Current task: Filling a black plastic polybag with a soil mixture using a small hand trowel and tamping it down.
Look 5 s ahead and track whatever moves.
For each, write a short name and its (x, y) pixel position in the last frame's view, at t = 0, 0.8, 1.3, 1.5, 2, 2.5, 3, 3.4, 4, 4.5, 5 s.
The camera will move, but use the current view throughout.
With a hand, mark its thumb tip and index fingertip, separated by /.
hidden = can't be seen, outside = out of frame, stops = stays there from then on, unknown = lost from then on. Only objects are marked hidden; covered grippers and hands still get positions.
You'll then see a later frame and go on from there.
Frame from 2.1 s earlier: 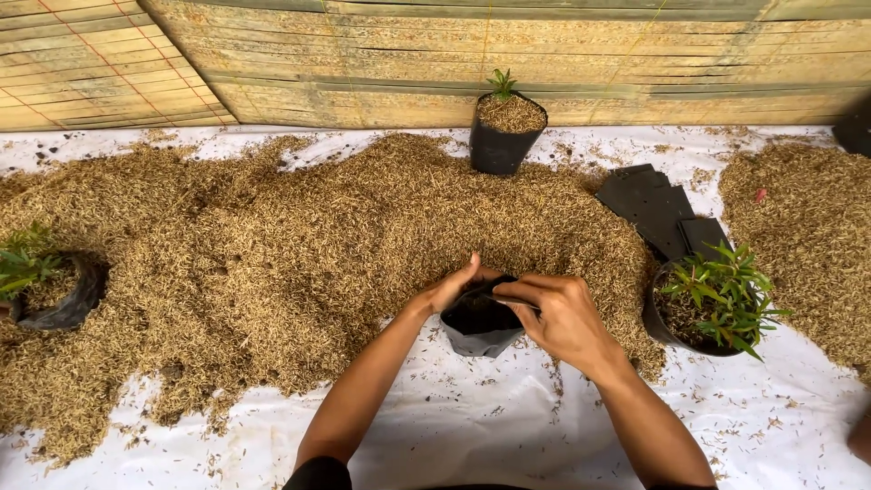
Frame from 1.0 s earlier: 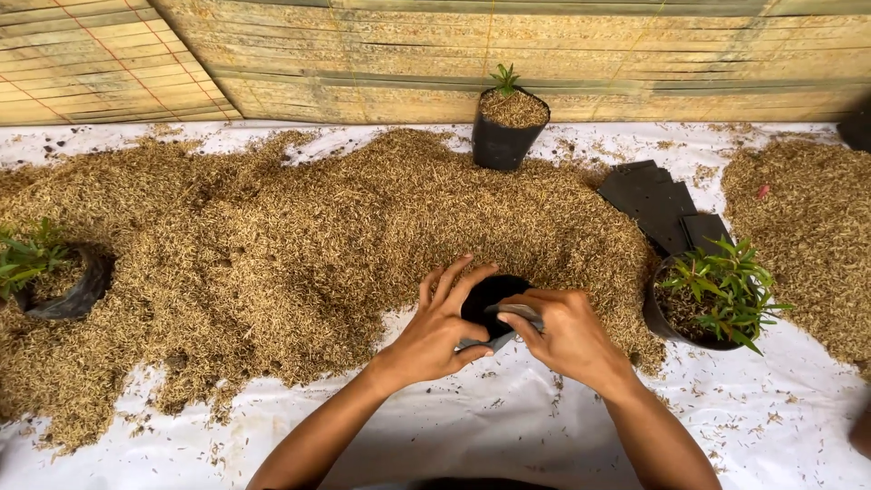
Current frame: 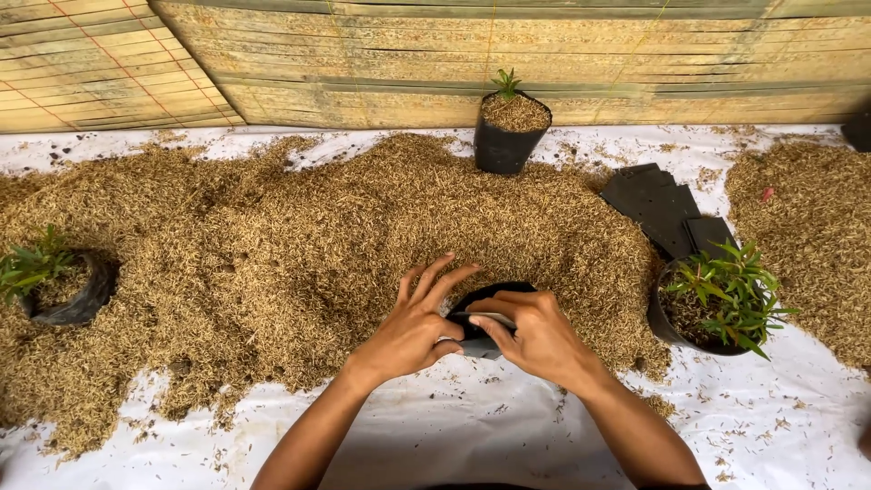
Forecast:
small dark hand trowel: (487, 318) (510, 301) (521, 315) (516, 310) (515, 296) (559, 186) (548, 274) (482, 267) (539, 269) (530, 310) (526, 310)
left hand: (462, 352)/(457, 350) (488, 355)/(486, 348) (493, 357)/(490, 352) (490, 359)/(488, 354) (439, 278)/(459, 274) (486, 276)/(495, 263) (434, 299)/(433, 277) (432, 274)/(438, 262) (420, 269)/(468, 267) (438, 283)/(490, 275) (439, 279)/(492, 272)
right hand: (478, 316)/(465, 311) (495, 295)/(487, 289) (509, 313)/(504, 309) (503, 307)/(497, 301) (496, 293)/(492, 287) (521, 241)/(514, 227) (586, 294)/(574, 290) (494, 266)/(485, 259) (583, 290)/(571, 270) (577, 324)/(557, 310) (569, 328)/(560, 317)

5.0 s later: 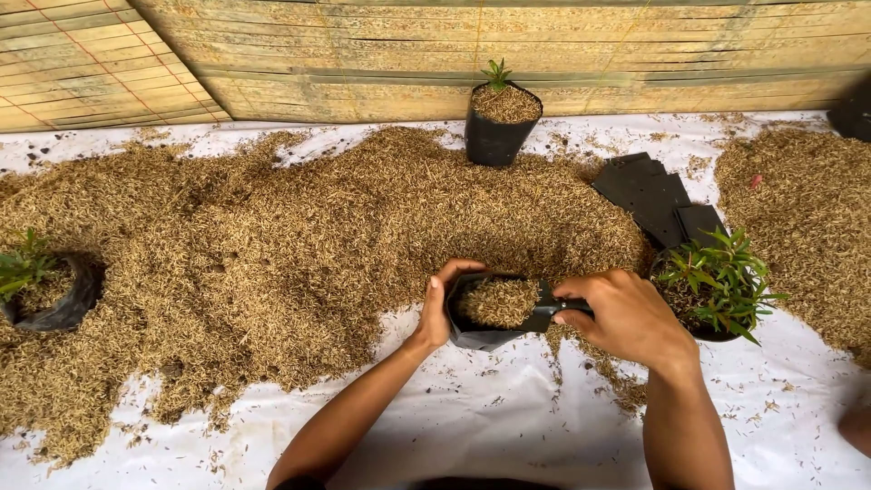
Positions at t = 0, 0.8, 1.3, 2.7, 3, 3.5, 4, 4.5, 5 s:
small dark hand trowel: (523, 304) (568, 249) (478, 238) (511, 292) (500, 292) (525, 310) (511, 295) (496, 291) (504, 289)
left hand: (435, 275)/(488, 266) (429, 272)/(488, 270) (426, 274)/(486, 271) (429, 278)/(491, 270) (428, 278)/(492, 271) (432, 276)/(496, 272) (427, 296)/(477, 271) (443, 256)/(506, 265) (475, 250)/(524, 270)
right hand: (566, 320)/(557, 310) (592, 270)/(595, 257) (497, 255)/(495, 240) (489, 310)/(489, 300) (493, 291)/(486, 288) (511, 312)/(501, 311) (500, 290)/(493, 288) (485, 291)/(479, 288) (498, 287)/(496, 282)

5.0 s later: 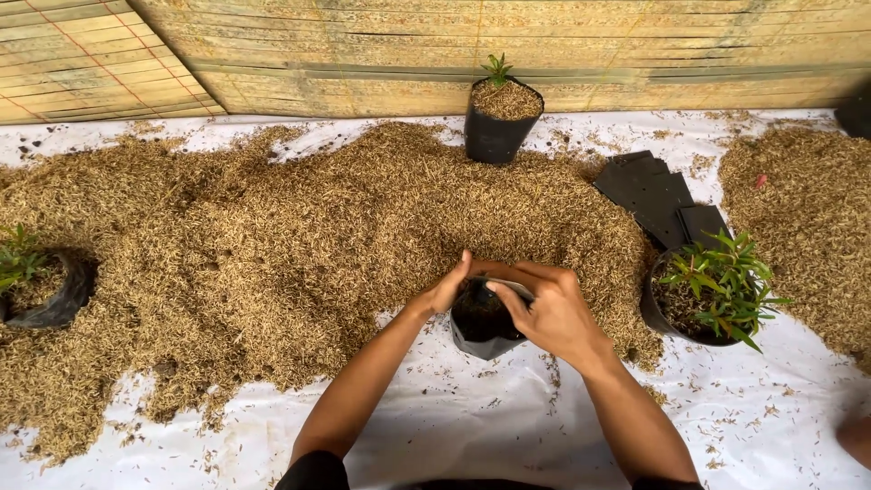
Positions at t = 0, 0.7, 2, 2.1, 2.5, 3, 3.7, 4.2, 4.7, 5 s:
small dark hand trowel: (504, 289) (526, 292) (511, 325) (505, 323) (525, 307) (499, 310) (501, 291) (520, 285) (538, 286) (523, 300)
left hand: (475, 248)/(525, 269) (478, 259)/(533, 287) (491, 362)/(481, 267) (493, 359)/(481, 264) (499, 347)/(485, 330) (495, 344)/(479, 341) (471, 338)/(463, 329) (509, 347)/(503, 339) stops
right hand: (498, 286)/(495, 281) (518, 292)/(515, 285) (504, 327)/(499, 324) (496, 323)/(487, 319) (510, 307)/(508, 305) (483, 311)/(487, 315) (487, 292)/(489, 299) (507, 284)/(505, 282) (526, 285)/(528, 281) (509, 301)/(510, 298)

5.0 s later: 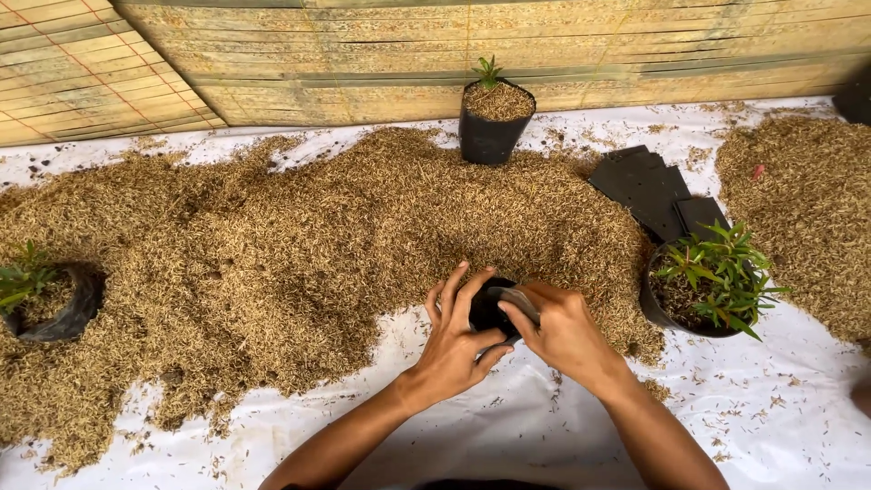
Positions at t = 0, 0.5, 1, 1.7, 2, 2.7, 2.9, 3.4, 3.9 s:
small dark hand trowel: (514, 302) (522, 306) (527, 301) (490, 306) (485, 296) (515, 285) (506, 295) (554, 227) (477, 270)
left hand: (509, 348)/(504, 343) (509, 346)/(503, 341) (427, 288)/(487, 273) (427, 284)/(486, 275) (429, 284)/(486, 276) (434, 283)/(500, 276) (434, 283)/(499, 277) (435, 263)/(440, 252) (429, 286)/(427, 245)
right hand: (501, 303)/(502, 300) (509, 312)/(514, 309) (514, 301)/(515, 297) (478, 306)/(475, 305) (476, 296)/(473, 292) (505, 288)/(508, 284) (496, 303)/(497, 296) (583, 249)/(578, 246) (509, 268)/(497, 268)

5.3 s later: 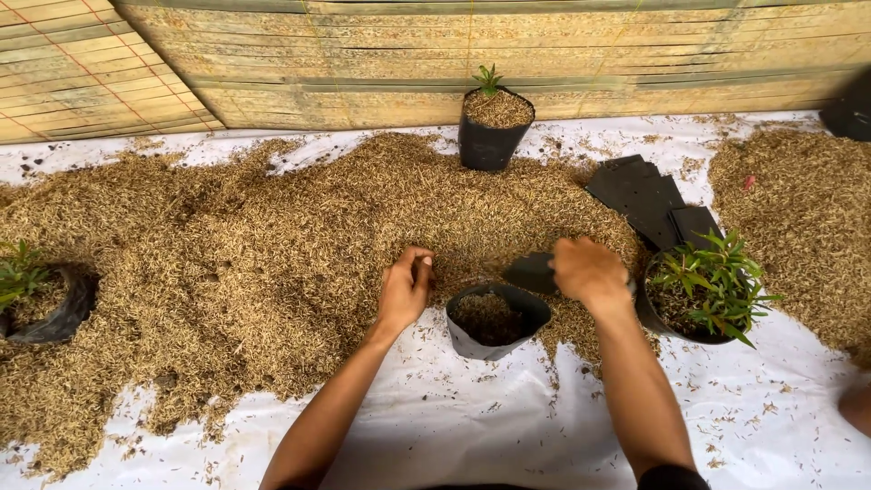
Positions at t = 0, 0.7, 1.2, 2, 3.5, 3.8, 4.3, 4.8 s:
small dark hand trowel: (539, 272) (495, 251) (551, 230) (521, 292) (522, 290) (533, 289) (527, 290) (526, 299)
left hand: (428, 263)/(434, 261) (432, 265)/(436, 258) (441, 264)/(498, 275) (454, 274)/(510, 275) (489, 285)/(503, 286) (496, 287)/(508, 282) (493, 286)/(506, 287) (493, 264)/(513, 275)
right hand: (565, 272)/(563, 272) (526, 251)/(518, 255) (562, 244)/(550, 235) (511, 291)/(502, 286) (514, 289)/(506, 283) (525, 285)/(517, 279) (523, 296)/(518, 290) (525, 302)/(517, 297)

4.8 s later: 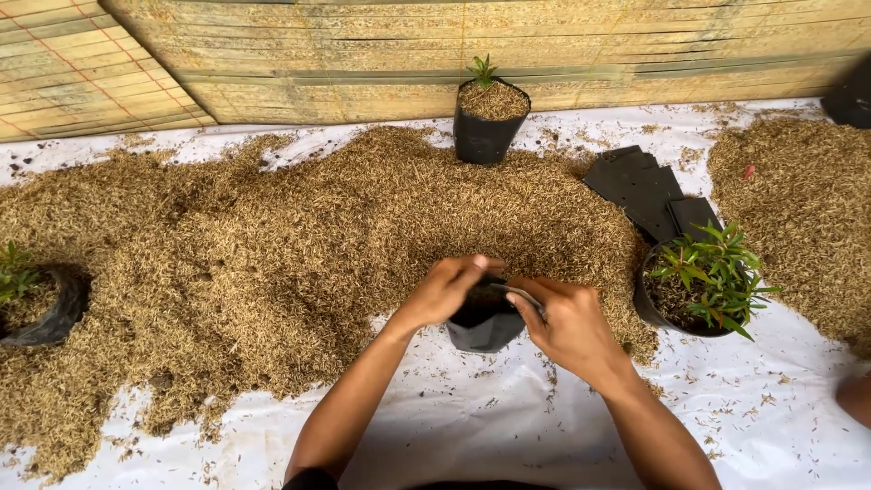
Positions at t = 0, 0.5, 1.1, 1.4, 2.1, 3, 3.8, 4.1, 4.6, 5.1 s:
small dark hand trowel: (517, 294) (500, 294) (475, 292) (492, 285) (522, 289) (507, 322) (534, 291) (526, 305) (501, 307) (527, 290)
left hand: (483, 260)/(505, 269) (422, 275)/(484, 271) (424, 275)/(482, 271) (434, 266)/(496, 268) (477, 245)/(530, 292) (488, 358)/(489, 356) (420, 288)/(464, 270) (419, 293)/(471, 276) (417, 294)/(471, 276) (425, 282)/(481, 273)
right hand: (516, 297)/(508, 292) (493, 296)/(486, 291) (469, 292)/(463, 286) (481, 287)/(477, 282) (512, 287)/(513, 277) (498, 327)/(504, 328) (525, 294)/(525, 285) (519, 312)/(520, 313) (490, 304)/(483, 295) (522, 295)/(524, 286)

